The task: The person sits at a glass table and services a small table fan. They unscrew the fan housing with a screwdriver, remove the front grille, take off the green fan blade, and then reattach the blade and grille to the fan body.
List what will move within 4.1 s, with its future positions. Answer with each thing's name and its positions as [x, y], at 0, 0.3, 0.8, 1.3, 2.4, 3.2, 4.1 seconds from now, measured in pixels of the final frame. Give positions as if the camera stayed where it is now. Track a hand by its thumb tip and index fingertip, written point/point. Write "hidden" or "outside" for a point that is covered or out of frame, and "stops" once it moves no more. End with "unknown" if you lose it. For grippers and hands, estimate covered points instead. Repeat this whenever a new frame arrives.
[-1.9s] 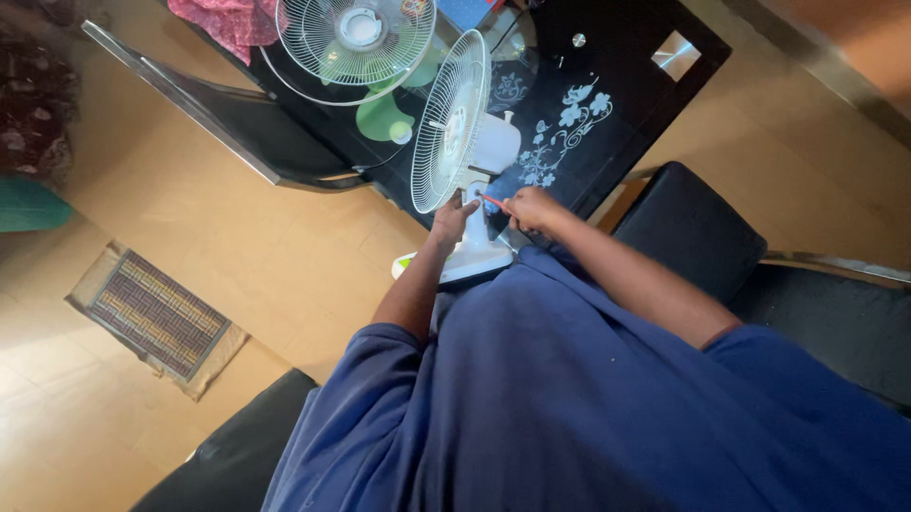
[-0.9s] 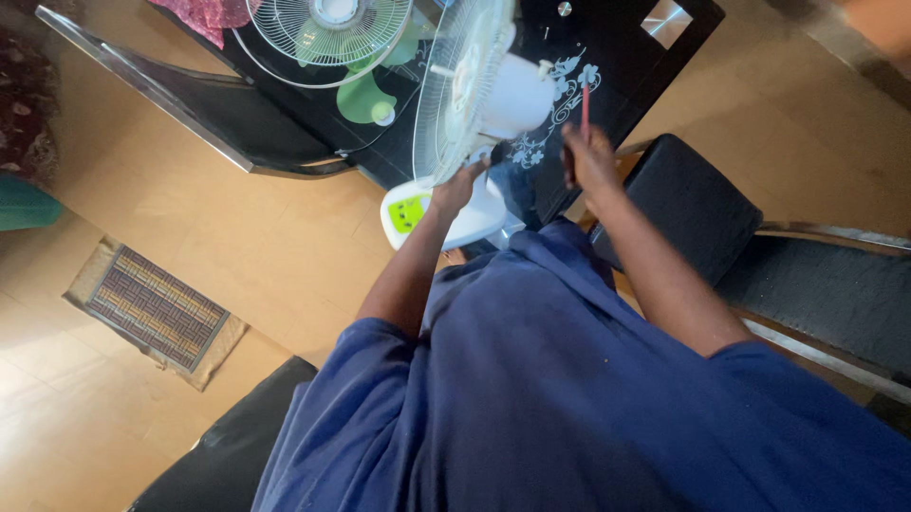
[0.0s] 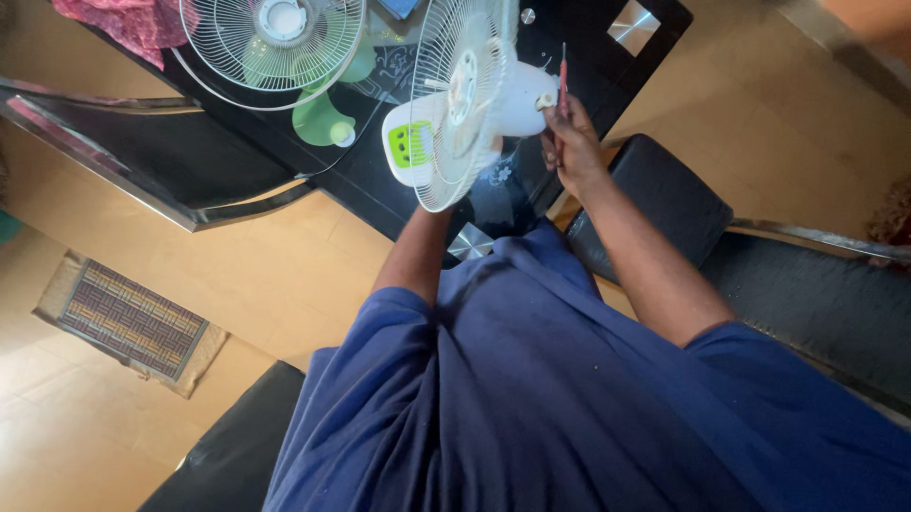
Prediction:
red-handled screwdriver: [564, 88] [557, 91] [542, 105] [540, 63] [544, 138] [555, 138] [547, 117]
left hand: [482, 117]/[487, 97] [491, 123]/[494, 106] [406, 154]/[401, 147] [440, 145]/[429, 123] [401, 187]/[411, 184] [450, 194]/[446, 188] [449, 202]/[444, 199]
right hand: [551, 109]/[546, 96] [543, 110]/[538, 106] [557, 72]/[528, 91] [537, 58]/[529, 83] [556, 120]/[531, 124] [546, 126]/[540, 119] [534, 112]/[546, 92]

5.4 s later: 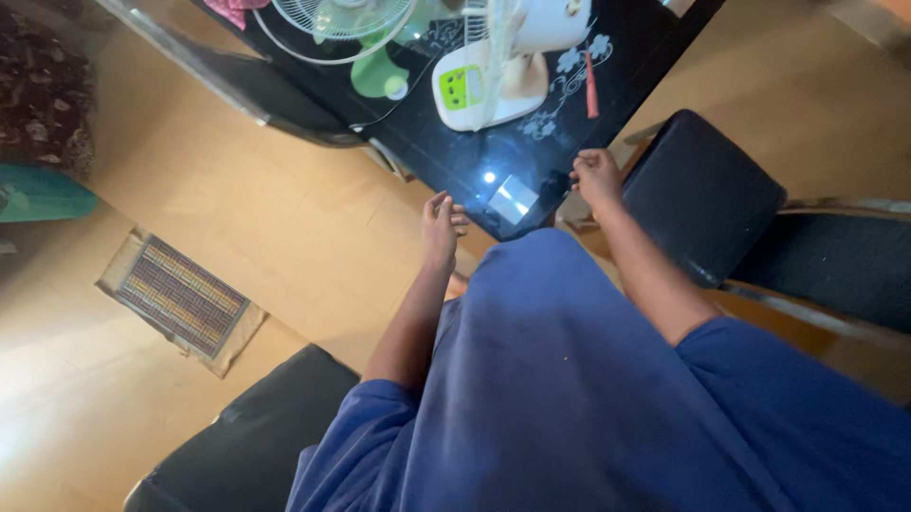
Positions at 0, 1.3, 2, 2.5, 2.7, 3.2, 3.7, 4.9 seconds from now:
green fan blade: [379, 54] [379, 54] [380, 51] [370, 41] [373, 49] [395, 36] [401, 25] outside
left hand: [448, 198]/[448, 191] [271, 129]/[272, 104] [221, 39]/[238, 17] [250, 15]/outside [249, 19]/outside [276, 45]/[294, 30] [285, 52]/[302, 37] [272, 63]/[267, 58]
right hand: [572, 151]/[575, 144] [403, 90]/[408, 85] [396, 65]/[399, 67] [404, 53]/[402, 63] [408, 50]/[402, 62] [427, 34]/[423, 49] [434, 15]/[432, 40] [394, 11]/[390, 24]

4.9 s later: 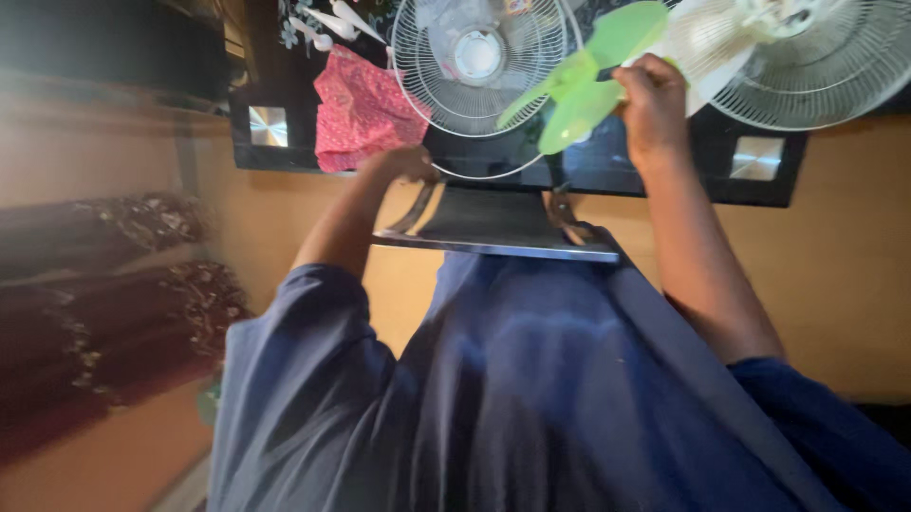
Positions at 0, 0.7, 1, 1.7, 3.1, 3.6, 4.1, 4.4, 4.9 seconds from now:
white table fan body with rear grille: [754, 31] [754, 31] [754, 31] [754, 31] [754, 31] [754, 31] [749, 13] [754, 16] [730, 61]
green fan blade: [581, 78] [595, 105] [591, 106] [597, 115] [675, 127] [657, 128] [671, 123] [681, 125] [730, 137]
left hand: [444, 179]/[428, 175] [447, 146]/[445, 103] [451, 150]/[445, 121] [467, 155]/[456, 108] [617, 144]/[620, 123] [603, 155]/[603, 133] [613, 148]/[617, 125] [625, 147]/[625, 124] [672, 152]/[675, 130]
right hand: [620, 70]/[626, 85] [659, 123]/[655, 135] [654, 125]/[656, 143] [656, 136]/[652, 136] [662, 131]/[660, 136] [646, 109]/[640, 118] [648, 97]/[633, 102] [667, 100]/[656, 105] [722, 110]/[713, 109]

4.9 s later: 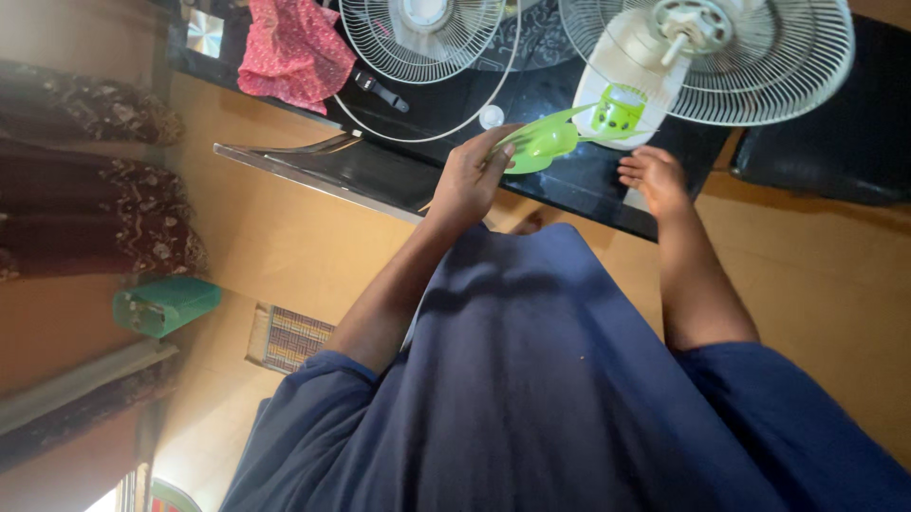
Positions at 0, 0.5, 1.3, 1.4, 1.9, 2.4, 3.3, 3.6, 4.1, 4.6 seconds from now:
white table fan body with rear grille: [676, 46] [676, 46] [676, 46] [676, 46] [676, 46] [676, 46] [676, 46] [653, 45] [665, 41] [671, 46]
green fan blade: [547, 139] [590, 161] [617, 233] [625, 226] [685, 232] [688, 240] [764, 189] [780, 149] [787, 138] [790, 135]
left hand: [512, 147]/[524, 128] [538, 161]/[553, 144] [549, 231]/[564, 212] [555, 217]/[576, 207] [585, 195]/[620, 192] [674, 279]/[677, 239] outside outside outside [581, 14]/outside
right hand: [635, 145]/[630, 142] [602, 186]/[607, 168] [626, 256]/[644, 234] [641, 249]/[654, 228] [715, 258]/[706, 242] [692, 262]/[711, 226] [783, 169]/[764, 166] [781, 110]/[805, 107] [803, 97]/[806, 107] [828, 73]/[826, 81]

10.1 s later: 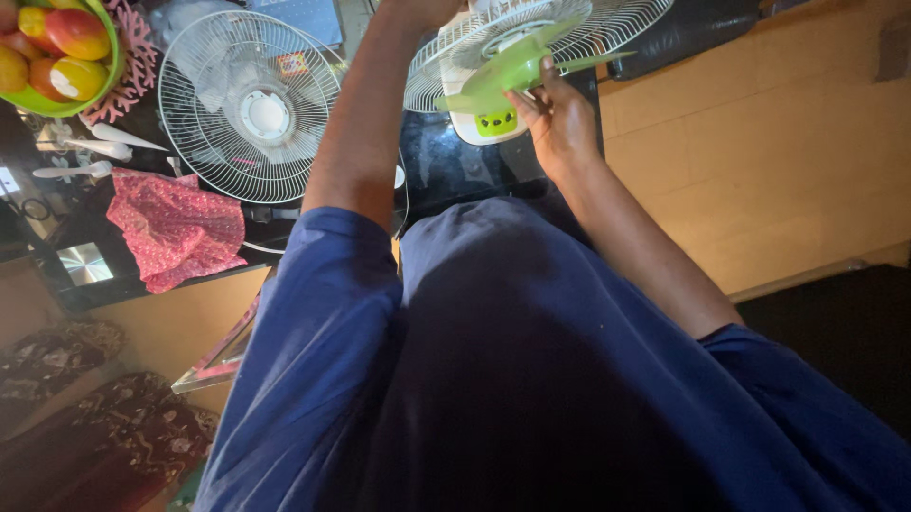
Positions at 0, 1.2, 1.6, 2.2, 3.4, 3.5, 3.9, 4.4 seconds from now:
green fan blade: [515, 71] [517, 55] [518, 51] stops
right hand: [552, 63]/[529, 68] [526, 58]/[535, 60] [523, 64]/[526, 65] [514, 61]/[531, 60] [551, 55]/[517, 86] [531, 62]/[530, 77] [506, 71]/[544, 63] [519, 69]/[516, 80]

